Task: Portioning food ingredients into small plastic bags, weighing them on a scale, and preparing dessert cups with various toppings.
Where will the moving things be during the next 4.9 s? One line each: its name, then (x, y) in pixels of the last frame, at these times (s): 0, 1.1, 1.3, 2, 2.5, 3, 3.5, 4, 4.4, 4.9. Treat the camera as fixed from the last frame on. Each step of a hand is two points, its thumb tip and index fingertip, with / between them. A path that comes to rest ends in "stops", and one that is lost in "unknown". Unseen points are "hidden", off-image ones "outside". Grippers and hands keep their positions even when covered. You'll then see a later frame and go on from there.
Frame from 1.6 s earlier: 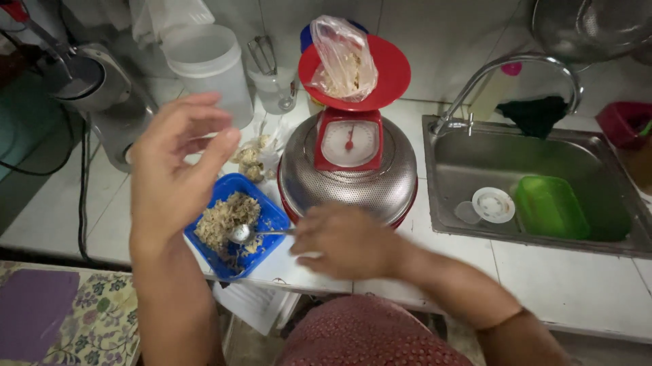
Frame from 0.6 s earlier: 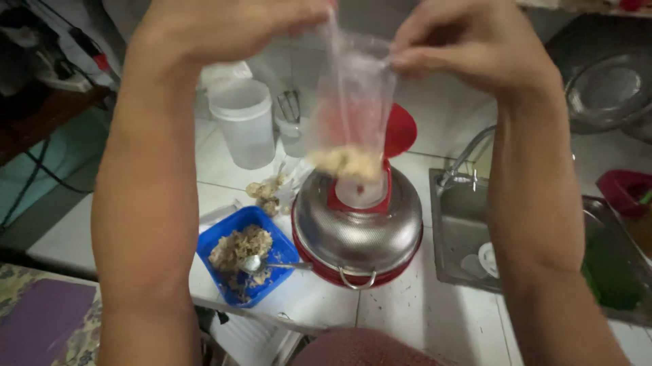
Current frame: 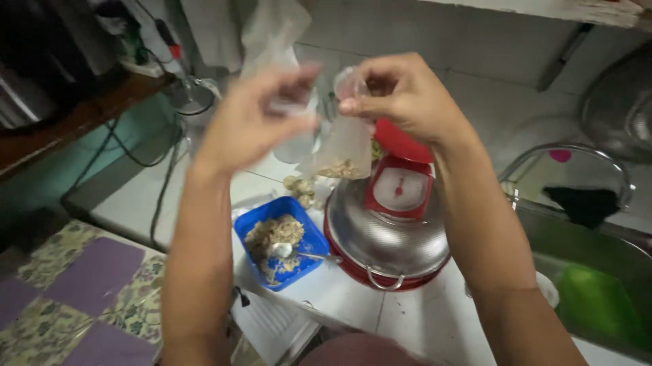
clear plastic bag of beige shredded food: (340, 147) (268, 184) (269, 187) (261, 177) (268, 189) (299, 194) (300, 224) (280, 257) (263, 283) (294, 268)
left hand: (316, 127)/(317, 81) (238, 183)/(240, 175) (239, 183)/(239, 180) (279, 187)/(277, 164) (289, 193)/(293, 201) (315, 214)/(308, 205) (302, 248)/(310, 246) (292, 281)/(294, 284) (277, 287)/(282, 291) (296, 285)/(305, 283)
right hand: (341, 111)/(346, 100) (289, 151)/(291, 144) (280, 150)/(285, 147) (256, 132)/(262, 130) (299, 134)/(304, 113) (292, 197)/(288, 188) (301, 243)/(280, 229) (265, 274)/(271, 274) (258, 297)/(238, 294) (297, 268)/(286, 265)

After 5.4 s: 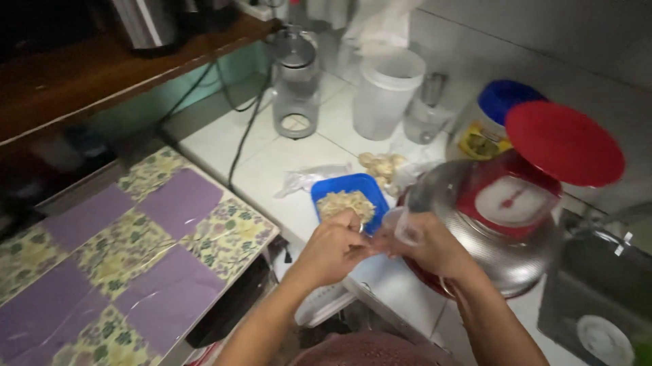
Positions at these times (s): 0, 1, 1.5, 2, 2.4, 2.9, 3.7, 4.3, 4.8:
clear plastic bag of beige shredded food: (392, 232) (395, 244) (396, 240) (393, 223) (393, 222) (397, 241) (407, 250) (390, 250) (412, 263)
left hand: (374, 255)/(373, 247) (396, 250)/(403, 237) (380, 234)/(387, 228) (380, 215)/(388, 211) (381, 225)/(392, 218) (395, 235)/(400, 221) (396, 241)/(402, 234) (387, 229)/(389, 231) (411, 253)/(417, 260)
right hand: (385, 246)/(381, 242) (420, 238)/(416, 232) (410, 213)/(412, 206) (393, 231)/(399, 211) (394, 234)/(403, 224) (403, 231)/(406, 226) (416, 236)/(413, 237) (396, 242)/(404, 242) (431, 210)/(433, 213)

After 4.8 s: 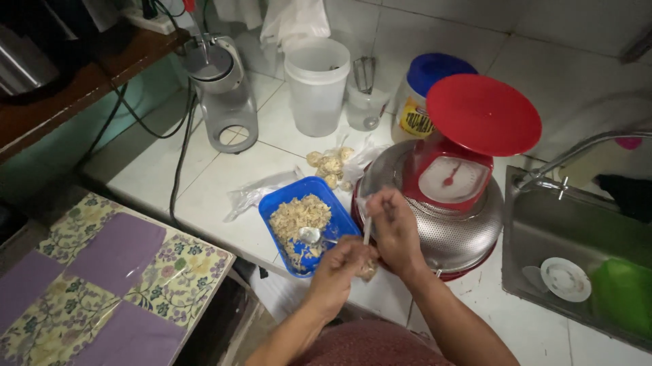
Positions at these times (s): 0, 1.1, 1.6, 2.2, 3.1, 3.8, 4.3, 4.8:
blue square container of shredded food: (307, 224) (287, 197) (288, 161) (285, 166) (301, 160) (295, 155) stops
metal spoon: (322, 238) (293, 209) (294, 160) (291, 172) hidden hidden hidden hidden
flat pack of clear plastic bags: (259, 191) (259, 191) (258, 149) (263, 102) (348, 152) (348, 152) (348, 152) hidden
left hand: (364, 252)/(372, 257) (257, 191)/(258, 171) (254, 148)/(254, 134) (240, 96)/(240, 91) (320, 157)/(321, 125) outside outside outside
right hand: (372, 205)/(375, 208) (320, 171)/(329, 162) (305, 219)/(303, 188) (304, 226)/(303, 190) (308, 194)/(304, 185) outside/(239, 359) outside outside

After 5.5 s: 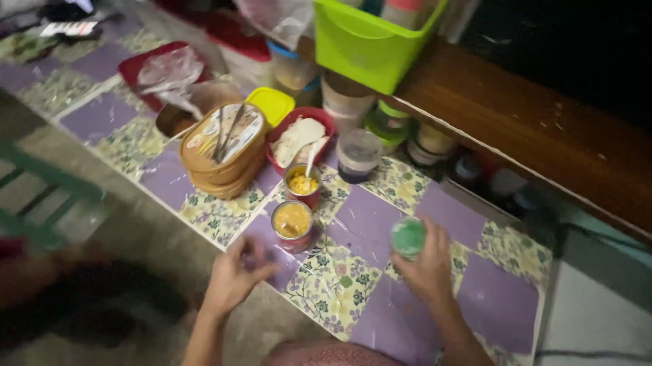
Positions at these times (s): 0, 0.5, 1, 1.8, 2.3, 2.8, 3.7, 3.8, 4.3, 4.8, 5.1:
small cup of green topping: (409, 237) (402, 268) stops
red rectangular container lid: (188, 14) (188, 14) (188, 14) outside outside outside (137, 6) (138, 5) (141, 7) (148, 7) (180, 23)
small tied bag of cornflakes: hidden hidden hidden hidden hidden hidden hidden hidden hidden (183, 56) (158, 49)
small tied bag of cornflakes: hidden hidden hidden hidden hidden hidden hidden hidden hidden (183, 36) (164, 29)
left hand: (278, 269)/(260, 247) (210, 185)/(220, 145) (189, 44)/(179, 17) (125, 13)/(129, 5) outside (126, 3)/outside (124, 3)/outside (123, 3)/outside outside (125, 4)/outside (140, 11)/(143, 6)
right hand: (386, 256)/(415, 218) (390, 256)/(435, 185) (390, 210)/(399, 209) (120, 145)/(127, 125) (172, 32)/(189, 31) (229, 35)/(247, 29) (223, 22)/(244, 17) (227, 25)/(248, 20) (257, 79)/(262, 64) (191, 42)/(202, 49) (169, 40)/(174, 42)

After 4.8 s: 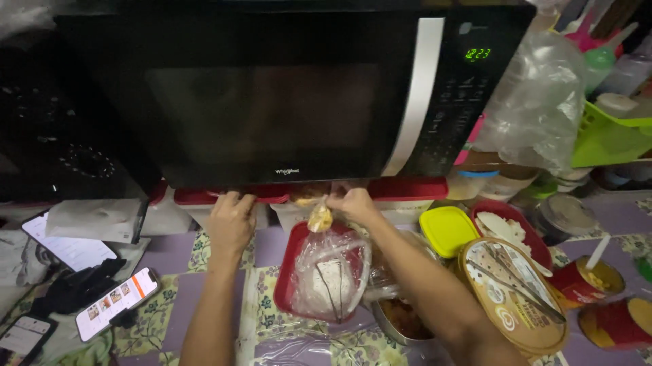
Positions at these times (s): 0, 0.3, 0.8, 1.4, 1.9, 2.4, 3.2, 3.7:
red rectangular container lid: (233, 194) (274, 189) stops
small tied bag of cornflakes: (320, 219) (317, 229) (338, 241) (384, 253) (525, 343) outside outside outside
small tied bag of cornflakes: (308, 199) (312, 204) (345, 232) (408, 245) (519, 326) outside (634, 363) (610, 345)
left hand: (252, 205)/(252, 199) (273, 202)/(275, 195) (331, 207)/(331, 201) (358, 207)/(333, 198) (355, 215)/(332, 193) outside outside/(609, 342) (580, 350)/(542, 320)
right hand: (328, 199)/(335, 200) (325, 211)/(335, 210) (343, 218)/(354, 214) (411, 220)/(405, 218) (529, 290)/(524, 291) outside outside/(638, 357) (629, 364)/(636, 350)

